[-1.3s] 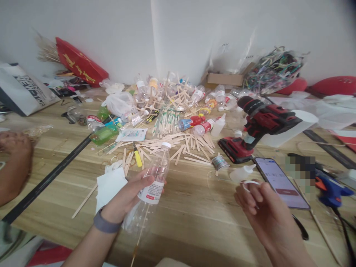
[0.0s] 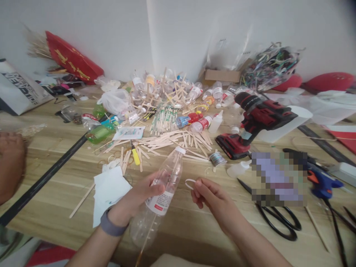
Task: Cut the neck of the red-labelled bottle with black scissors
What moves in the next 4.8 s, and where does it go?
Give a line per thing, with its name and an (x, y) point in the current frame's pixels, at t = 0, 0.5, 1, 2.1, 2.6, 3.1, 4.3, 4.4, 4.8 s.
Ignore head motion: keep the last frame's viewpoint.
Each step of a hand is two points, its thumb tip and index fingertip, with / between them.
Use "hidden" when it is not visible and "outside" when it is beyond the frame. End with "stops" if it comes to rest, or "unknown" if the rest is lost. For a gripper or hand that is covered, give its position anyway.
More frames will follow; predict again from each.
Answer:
clear plastic bottle with red and white label: (160, 199) (155, 197) (144, 191) (143, 193) (139, 193) (144, 195) (164, 190) stops
small white plastic ring on a string: (191, 184) (196, 186) (239, 193) (279, 202) hidden hidden (189, 180) (188, 183) (186, 189)
thin wooden skewer: (147, 238) (142, 237) (132, 233) (131, 234) (128, 232) (132, 235) (150, 232) (150, 231) (148, 230)
left hand: (167, 187)/(175, 178) (163, 185)/(169, 177) (153, 178)/(156, 171) (152, 178)/(154, 173) (147, 181)/(150, 174) (152, 181)/(156, 176) (172, 177)/(179, 173) (171, 176)/(178, 172) (165, 173)/(182, 175)
right hand: (194, 181)/(197, 199) (200, 182)/(202, 201) (246, 188)/(248, 212) (288, 198)/(297, 224) unknown

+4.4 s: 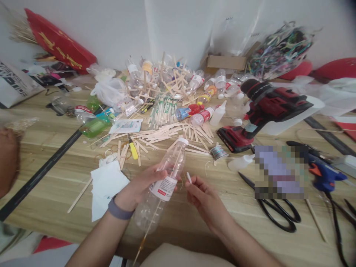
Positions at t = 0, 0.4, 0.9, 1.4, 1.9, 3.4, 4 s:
clear plastic bottle with red and white label: (163, 186) (162, 187) (155, 169) (156, 161) (156, 161) (158, 162) (159, 163)
small white plastic ring on a string: (189, 178) (186, 184) (187, 160) stops
thin wooden skewer: (148, 230) (146, 230) (154, 209) (174, 194) stops
left hand: (170, 172)/(178, 167) (164, 169)/(181, 170) (154, 154)/(164, 154) (152, 150)/(157, 148) stops
right hand: (186, 181)/(190, 189) (179, 186)/(184, 193) (196, 175)/(197, 167) (172, 205)/(183, 211) (172, 205)/(182, 211) (175, 200)/(184, 216) (175, 201)/(179, 213)

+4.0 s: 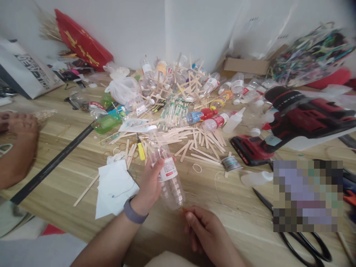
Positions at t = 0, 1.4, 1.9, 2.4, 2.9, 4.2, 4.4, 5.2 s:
clear plastic bottle with red and white label: (167, 169) (165, 168) (163, 168) (163, 168) (163, 168) (171, 176) (175, 175) (179, 183)
small white plastic ring on a string: (197, 168) (192, 167) (179, 163) hidden hidden hidden hidden (203, 173)
thin wooden skewer: (181, 205) (183, 203) (183, 203) (182, 204) (181, 205) (184, 223) (186, 226) (164, 237)
left hand: (163, 156)/(167, 154) (161, 157)/(164, 154) (160, 156)/(163, 154) (160, 156)/(164, 153) (157, 156)/(162, 151) (163, 192)/(195, 194) (163, 188)/(195, 196) (171, 191)/(187, 192)
right hand: (181, 212)/(184, 225) (187, 210)/(185, 218) (185, 211)/(188, 221) (187, 209)/(187, 225) (186, 211)/(185, 220) (187, 231)/(181, 240) (184, 232)/(178, 241) (201, 176)/(195, 182)

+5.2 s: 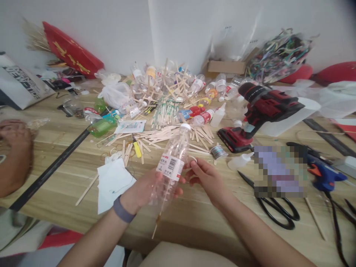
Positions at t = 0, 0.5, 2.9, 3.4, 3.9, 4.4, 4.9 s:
clear plastic bottle with red and white label: (171, 168) (167, 183) (141, 196) (158, 203) (158, 199) (164, 182) (162, 161)
small white plastic ring on a string: (192, 160) (205, 178) (274, 191) (200, 177) (194, 181) (189, 177) (187, 154)
thin wooden skewer: (161, 210) (146, 227) (132, 234) (144, 241) (145, 236) (156, 218) (173, 193)
left hand: (164, 173)/(179, 175) (156, 185)/(174, 186) (148, 189)/(157, 170) (171, 200)/(175, 178) (168, 192)/(175, 175) (166, 168)/(183, 164) (158, 151)/(165, 144)
right hand: (189, 160)/(186, 168) (208, 177)/(206, 195) (284, 189)/(280, 215) (195, 177)/(187, 183) (185, 185)/(188, 196) (179, 180)/(180, 189) (175, 198)/(173, 215)

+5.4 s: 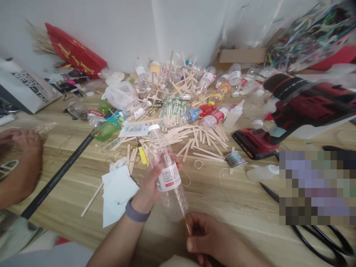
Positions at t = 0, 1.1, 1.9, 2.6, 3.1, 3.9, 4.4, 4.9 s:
clear plastic bottle with red and white label: (168, 176) (164, 175) (165, 176) (164, 176) (162, 173) (163, 178) (159, 201) (154, 214)
small white plastic ring on a string: (198, 164) (198, 164) hidden hidden (174, 155) (188, 177) (199, 194) (224, 209)
thin wooden skewer: (183, 214) (180, 211) (181, 213) (181, 213) (180, 213) (167, 227) (148, 260) (142, 263)
left hand: (161, 165)/(170, 153) (156, 163)/(165, 152) (157, 164)/(166, 153) (155, 163)/(166, 152) (153, 161)/(166, 151) (158, 162)/(171, 160) (166, 186)/(175, 175) (162, 205)/(169, 178)
right hand: (183, 250)/(189, 237) (183, 232)/(183, 241) (183, 238)/(184, 246) (183, 240)/(192, 241) (182, 241)/(191, 243) (184, 224)/(189, 224) (201, 207)/(202, 217) (233, 215)/(234, 236)

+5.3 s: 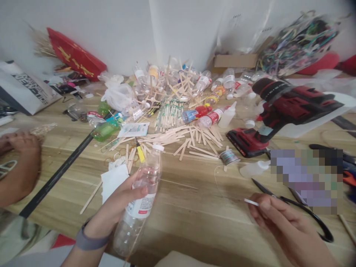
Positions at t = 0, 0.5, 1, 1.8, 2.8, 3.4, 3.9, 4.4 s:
clear plastic bottle with red and white label: (140, 202) (134, 209) (134, 209) (165, 207) (155, 197) (155, 190) (166, 169) (166, 169)
small white plastic ring on a string: (251, 202) hidden hidden (207, 184) (248, 188) (220, 174) (208, 161) (208, 161)
thin wooden skewer: (132, 245) (125, 251) (125, 251) (151, 249) (146, 239) (149, 238) (181, 212) (182, 209)
left hand: (149, 188)/(154, 172) (141, 196)/(149, 177) (141, 195)/(150, 177) (179, 197)/(184, 179) (162, 184)/(168, 170) (157, 174)/(168, 165) (161, 154)/(171, 151) (160, 154)/(171, 153)

